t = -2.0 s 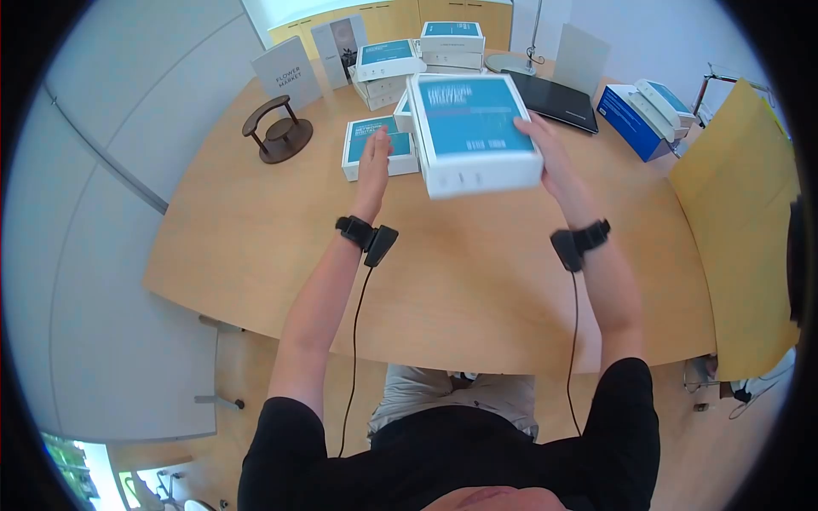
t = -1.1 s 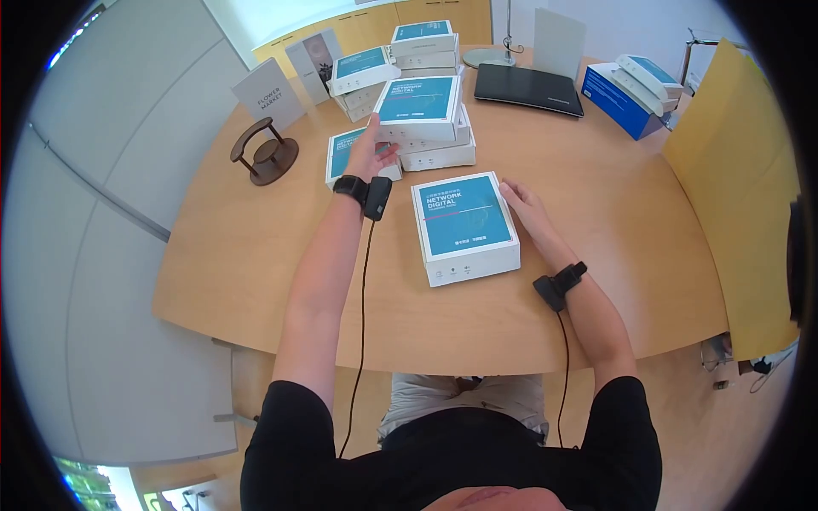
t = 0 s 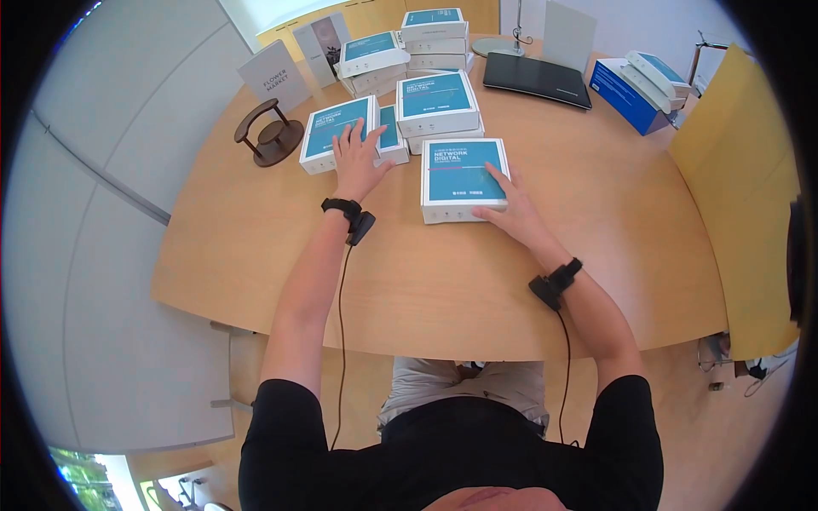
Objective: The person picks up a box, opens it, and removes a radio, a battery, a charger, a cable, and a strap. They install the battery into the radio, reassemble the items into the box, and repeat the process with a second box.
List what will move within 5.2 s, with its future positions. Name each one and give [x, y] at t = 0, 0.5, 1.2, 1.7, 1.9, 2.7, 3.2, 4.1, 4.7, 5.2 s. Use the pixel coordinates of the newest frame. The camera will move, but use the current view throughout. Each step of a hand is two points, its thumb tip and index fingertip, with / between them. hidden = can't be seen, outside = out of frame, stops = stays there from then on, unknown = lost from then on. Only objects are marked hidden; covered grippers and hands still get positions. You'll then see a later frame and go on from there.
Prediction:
white and teal cardboard box: [464, 179] [458, 170] [459, 160] [461, 166] [460, 165] [468, 164] [456, 174] [469, 203] stops
left hand: [390, 162]/[383, 127] [380, 151]/[379, 119] [446, 181]/[427, 155] [450, 192]/[429, 159] [450, 195]/[429, 158] [441, 206]/[435, 172] [424, 186]/[422, 180] [427, 195]/[439, 198] stops
right hand: [475, 213]/[489, 165] [468, 199]/[485, 158] [492, 193]/[497, 154] [494, 192]/[496, 158] [494, 192]/[497, 157] [491, 191]/[501, 158] [490, 189]/[488, 165] [517, 106]/[506, 126] [507, 120]/[504, 132] [489, 143]/[496, 138]

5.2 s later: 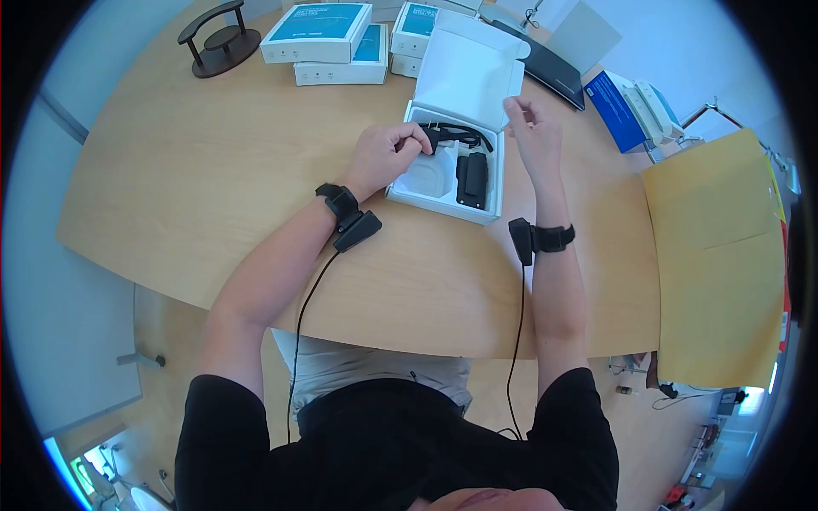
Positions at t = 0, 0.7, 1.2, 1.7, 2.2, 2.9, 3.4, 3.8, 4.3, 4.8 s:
small black charger plug: [429, 138] [432, 138] [435, 142] [540, 111] [534, 150] [537, 159] stops
black wrist strap: [476, 133] [476, 133] [476, 133] [476, 133] [476, 133] [476, 133] [476, 133] [476, 133] [468, 127] [542, 80]
right hand: [504, 104]/[507, 101] [445, 146]/[439, 124] [438, 147]/[438, 131] [553, 101]/[548, 95] [540, 140]/[538, 139] [543, 148]/[538, 145] [537, 146]/[532, 142] [536, 144]/[534, 141] [488, 143]/[498, 142] [565, 114]/[564, 116]

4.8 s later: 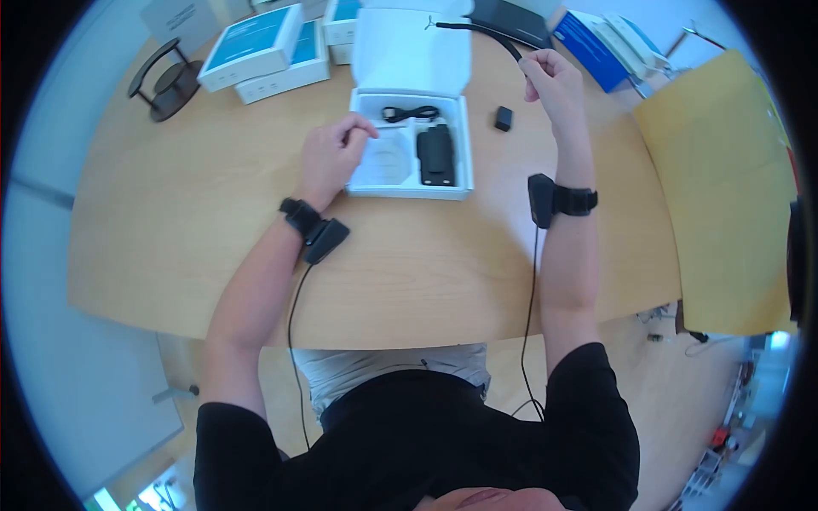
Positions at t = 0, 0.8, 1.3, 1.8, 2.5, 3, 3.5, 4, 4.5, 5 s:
black wrist strap: [486, 32] [521, 110] stops
coiled black USB cable: [410, 114] [410, 114] [407, 114] [467, 79] [524, 110] stops
black handheld radio: [435, 153] [435, 153] [435, 153] [435, 153] [435, 153] [438, 156] [458, 135] [457, 107] [392, 55] [366, 53]
black battery with belt clip: [436, 157] [436, 157] [436, 157] [436, 157] [436, 157] [440, 162] [463, 142] [465, 115] [402, 61] [358, 63]
left hand: [360, 130]/[373, 135] [359, 129]/[371, 136] [360, 130]/[372, 137] [362, 131]/[373, 136] [360, 130]/[373, 137] [359, 130]/[373, 137] [362, 130]/[375, 138] [466, 99]/[453, 57] [367, 31]/[392, 31] [286, 32]/[379, 41]
right hand: [522, 63]/[523, 65] [501, 71]/[500, 85] [417, 114]/[435, 118] [499, 68]/[485, 84] [517, 88]/[524, 101] [432, 140]/[439, 131] [457, 123]/[464, 112] [479, 72]/[468, 57] [427, 85]/[416, 70] [395, 99]/[387, 75]

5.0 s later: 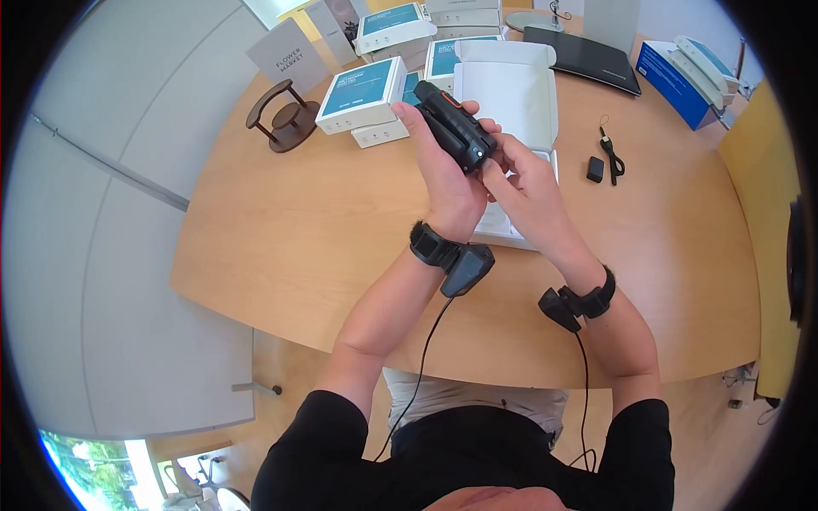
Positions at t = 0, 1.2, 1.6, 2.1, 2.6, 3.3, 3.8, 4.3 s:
black handheld radio: [456, 124] [432, 109] [429, 90] [471, 99] [510, 125] [516, 135] [512, 142] [513, 148]
black battery with belt clip: [450, 134] [499, 147] [505, 126] [499, 131] [515, 148] [518, 143] [513, 149] [516, 152]
left hand: [388, 107]/[467, 111] [388, 99]/[428, 84] [382, 90]/[422, 61] [505, 110]/[455, 60] [532, 137]/[513, 86] [538, 139]/[523, 101] [517, 118]/[522, 107] [486, 99]/[529, 122]
right hand: [485, 163]/[479, 139] [504, 175]/[502, 128] [506, 160]/[512, 107] [490, 174]/[506, 115] [500, 206]/[515, 73] [502, 197]/[514, 91] [502, 201]/[508, 93] [499, 198]/[522, 106]

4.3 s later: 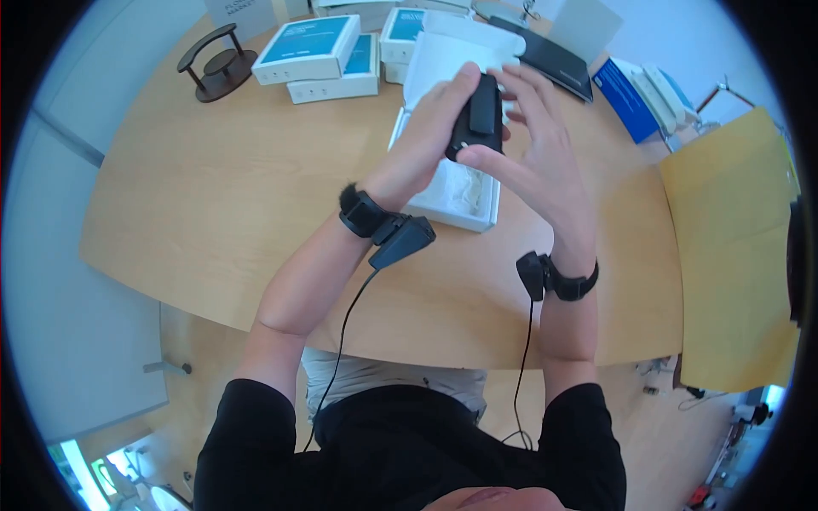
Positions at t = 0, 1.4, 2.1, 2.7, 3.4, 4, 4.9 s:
small black charger plug: [528, 156] [528, 156] [528, 156] [532, 157] [482, 149] [406, 179] [415, 184]
black handheld radio: [477, 119] [483, 160] [465, 184] stops
black battery with belt clip: [479, 123] [486, 162] [466, 187] stops
left hand: [467, 62]/[497, 97] [407, 150]/[420, 123] [408, 151]/[420, 125] [408, 152]/[419, 124] [402, 139]/[417, 123] stops
right hand: [457, 165]/[497, 79] [465, 192]/[481, 126] [459, 201]/[466, 151] [538, 165]/[535, 147] [493, 160]/[488, 131] [416, 190]/[417, 178] [551, 155]/[565, 153]

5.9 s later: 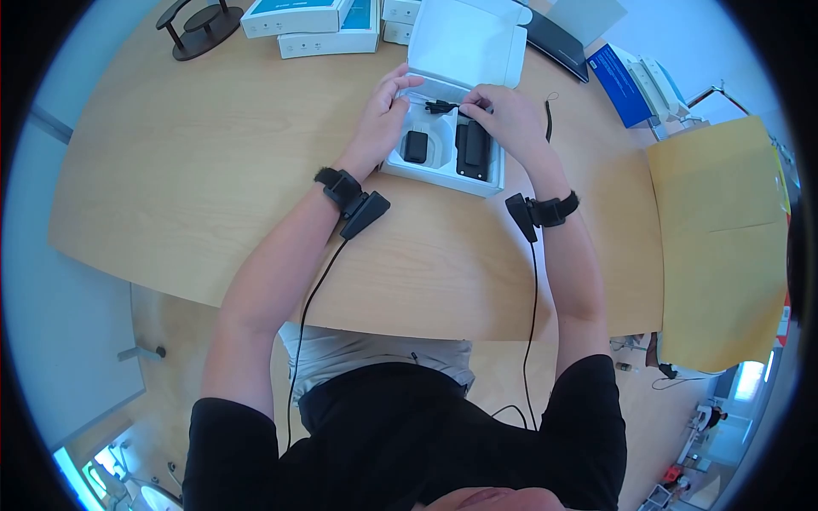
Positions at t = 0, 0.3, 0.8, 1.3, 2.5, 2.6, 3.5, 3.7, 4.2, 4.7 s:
white and teal cardboard box: [446, 137] [445, 137] [446, 137] hidden [447, 136] [448, 135] [468, 138] stops
black wrist strap: [548, 121] [548, 121] [549, 130] [549, 131] [458, 106] [457, 108] [457, 108] hidden hidden hidden
black handheld radio: [473, 148] [473, 148] [473, 148] [473, 148] [473, 148] [473, 148] [494, 123] [489, 108] [467, 45] [480, 37]
black battery with belt clip: [474, 151] [474, 151] [474, 151] [474, 151] [474, 151] [474, 151] [498, 128] [494, 115] [474, 53] [487, 44]
right hand: [468, 109]/[471, 105] [518, 88]/[520, 90] [551, 129]/[557, 130] [551, 130]/[556, 132] [481, 107]/[484, 106] [479, 119]/[483, 119] [520, 106]/[520, 104] [528, 86]/[517, 82] [499, 94]/[487, 67] [508, 89]/[495, 49]

